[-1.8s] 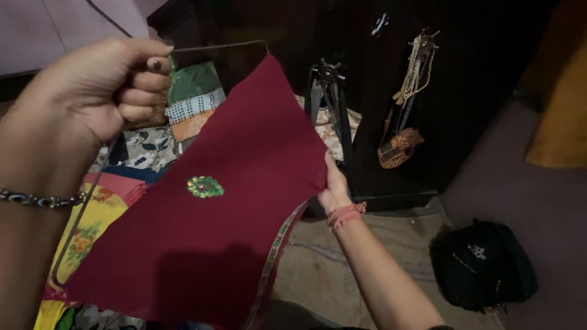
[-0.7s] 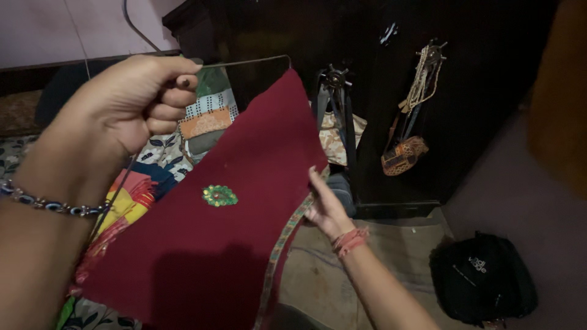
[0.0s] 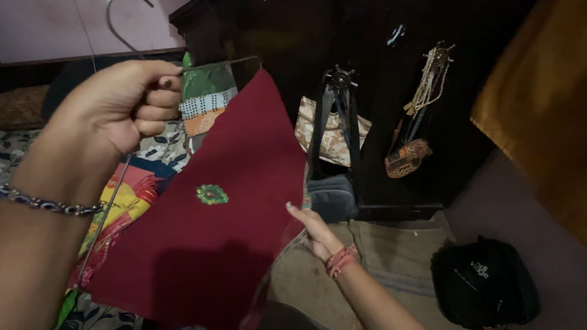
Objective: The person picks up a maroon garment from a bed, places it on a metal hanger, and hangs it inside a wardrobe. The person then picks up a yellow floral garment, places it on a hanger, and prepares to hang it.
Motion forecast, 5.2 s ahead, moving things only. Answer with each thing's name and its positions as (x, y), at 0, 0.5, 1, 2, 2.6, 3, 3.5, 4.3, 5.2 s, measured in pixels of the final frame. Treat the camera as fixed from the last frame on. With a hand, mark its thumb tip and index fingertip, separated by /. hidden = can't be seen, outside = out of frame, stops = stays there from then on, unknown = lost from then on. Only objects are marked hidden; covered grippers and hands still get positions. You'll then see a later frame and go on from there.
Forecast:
maroon embroidered garment: (209, 215) (208, 211) (203, 210) (215, 217) (230, 216) (233, 223) (241, 215) (253, 230) (332, 209)
metal wire hanger: (160, 75) (158, 75) (157, 70) (175, 80) (184, 87) (190, 97) (204, 97) (239, 128) (320, 97)
left hand: (178, 74)/(157, 83) (177, 72)/(159, 81) (175, 67)/(161, 80) (197, 74)/(183, 92) (201, 77)/(187, 95) (210, 88)/(195, 104) (226, 86)/(211, 102) (271, 105)/(234, 141) (302, 218)/(307, 218)
right hand: (289, 206)/(281, 211) (260, 242)/(261, 237) (292, 180)/(279, 181) (346, 160)/(331, 160) (316, 177)/(306, 175) (303, 207)/(296, 204) (283, 238)/(277, 240) (254, 153)/(259, 144) (320, 98)/(329, 111)

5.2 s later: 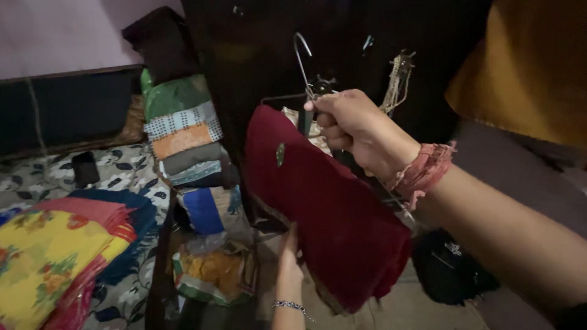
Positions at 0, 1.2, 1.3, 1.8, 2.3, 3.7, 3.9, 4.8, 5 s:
maroon embroidered garment: (326, 209) (332, 200) (333, 197) (329, 192) (334, 189) (315, 212) (338, 208) (327, 207) (338, 207)
metal wire hanger: (314, 101) (338, 88) (334, 88) (343, 85) (342, 85) (333, 93) (325, 98) (338, 96) (340, 95)
left hand: (293, 223)/(297, 223) (300, 218)/(310, 217) (298, 222)/(302, 215) (315, 242)/(313, 236) (289, 222)/(307, 224) (218, 191)/(220, 187) unknown
right hand: (313, 102)/(323, 113) (342, 88)/(331, 100) (341, 89)/(329, 102) (347, 87)/(336, 99) (347, 91)/(335, 101) (339, 95)/(328, 112) (329, 100)/(322, 118) (345, 96)/(334, 113) (348, 98)/(337, 110)

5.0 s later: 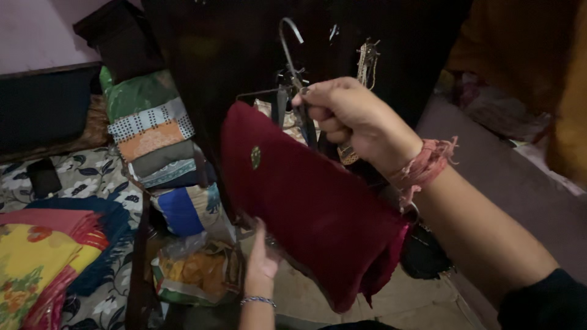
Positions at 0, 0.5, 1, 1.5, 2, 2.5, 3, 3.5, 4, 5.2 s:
maroon embroidered garment: (310, 202) (317, 191) (323, 187) (323, 188) (324, 198) (318, 200) (311, 206) (316, 209) (300, 190) (334, 208)
metal wire hanger: (301, 89) (319, 72) (327, 70) (328, 72) (326, 81) (318, 84) (310, 84) (299, 88) (308, 81) (332, 85)
left hand: (260, 225)/(267, 229) (284, 239)/(293, 233) (302, 248)/(302, 234) (275, 233)/(290, 226) (268, 214)/(283, 213) (238, 204)/(247, 201) (208, 200)/(212, 203) (301, 155)/(287, 138) (424, 249)/(403, 204) (275, 127)/(263, 106)
right hand: (309, 92)/(298, 105) (325, 75)/(316, 87) (332, 75)/(323, 85) (336, 76)/(325, 89) (335, 86)/(325, 98) (327, 86)/(317, 101) (317, 89)/(309, 105) (310, 93)/(301, 111) (316, 86)/(308, 103) (340, 89)/(328, 105)

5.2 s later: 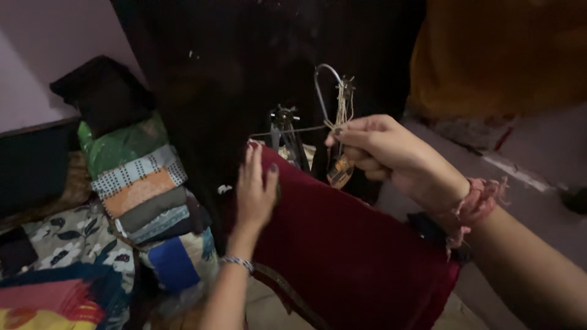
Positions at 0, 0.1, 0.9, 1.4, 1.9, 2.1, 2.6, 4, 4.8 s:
maroon embroidered garment: (344, 248) (343, 240) (365, 208) (365, 227) (376, 239) (384, 245) (412, 235) (348, 225) (297, 189)
metal wire hanger: (334, 129) (335, 127) (372, 128) (377, 146) (395, 157) (395, 159) (422, 150) (357, 142) (273, 55)
dark metal wardrobe door: (225, 82) (225, 82) (225, 82) (225, 82) (225, 82) (225, 82) (173, 73) (44, 122) outside
left hand: (273, 168)/(258, 147) (274, 173)/(258, 151) (384, 121)/(379, 115) (407, 129)/(396, 145) (430, 153)/(395, 151) (425, 158)/(391, 151) (335, 144)/(333, 123) (272, 135)/(261, 136) (140, 100)/(130, 76)
right hand: (341, 132)/(331, 148) (344, 129)/(335, 145) (372, 138)/(361, 148) (397, 165)/(403, 169) (409, 170)/(418, 158) (404, 171)/(405, 185) (434, 161)/(419, 169) (364, 145)/(350, 159) (279, 63)/(298, 65)

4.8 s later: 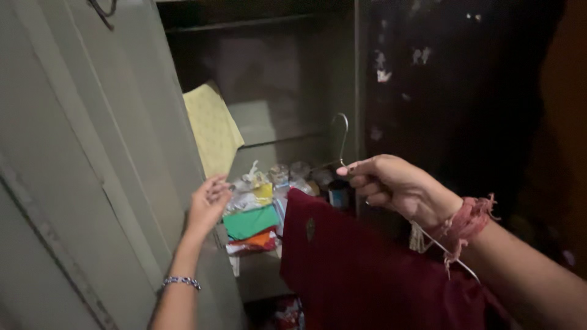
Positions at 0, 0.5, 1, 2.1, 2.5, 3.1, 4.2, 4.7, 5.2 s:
maroon embroidered garment: (367, 275) (330, 204) (267, 159) (199, 119) (196, 115) (185, 120) (193, 122) (188, 126) (176, 120)
metal wire hanger: (344, 165) (298, 84) (223, 40) (151, 32) (149, 32) (148, 35) (163, 56) stops
dark metal wardrobe door: (105, 174) (148, 156) stops
left hand: (230, 193)/(225, 175) (234, 190)/(239, 172) (213, 85)/(219, 70) (174, 66)/(179, 67) (174, 65)/(179, 60) (154, 85)/(135, 76) (184, 154)/(173, 151) (196, 159)/(172, 159) (185, 154)/(163, 155)
right hand: (348, 170)/(363, 172) (307, 84)/(296, 87) (226, 41)/(217, 37) (151, 25)/(146, 23) (137, 14)/(139, 17) (167, 76)/(172, 55) (204, 178)/(208, 160) (223, 158)/(220, 158) (217, 141)/(211, 146)

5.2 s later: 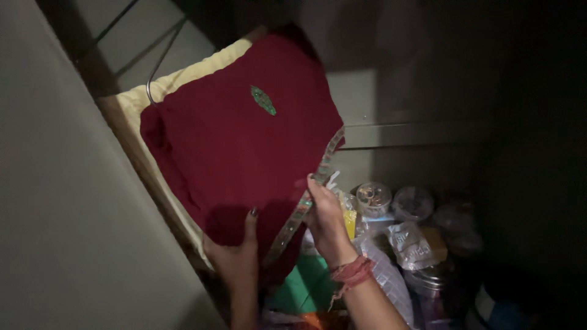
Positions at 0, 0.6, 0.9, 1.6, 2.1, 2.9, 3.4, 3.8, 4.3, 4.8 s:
maroon embroidered garment: (246, 142) (246, 146) (248, 154) (242, 147) (223, 151) (237, 146) (239, 142) (246, 149) (268, 159) (289, 155)
left hand: (252, 215)/(219, 206) (252, 219)/(209, 203) (253, 220)/(223, 207) (250, 219)/(205, 215) (241, 226)/(192, 224) (244, 224)/(199, 221) (254, 225)/(209, 215) (278, 234)/(233, 211) (255, 243)/(237, 228) (284, 227)/(264, 211)
right hand: (312, 182)/(301, 189) (332, 148)/(321, 152) (331, 149)/(323, 152) (349, 127)/(344, 128) (335, 146)/(330, 157) (311, 193)/(308, 202) (297, 219)/(294, 232) (301, 246)/(292, 254) (340, 240)/(360, 225) (311, 243)/(332, 201)

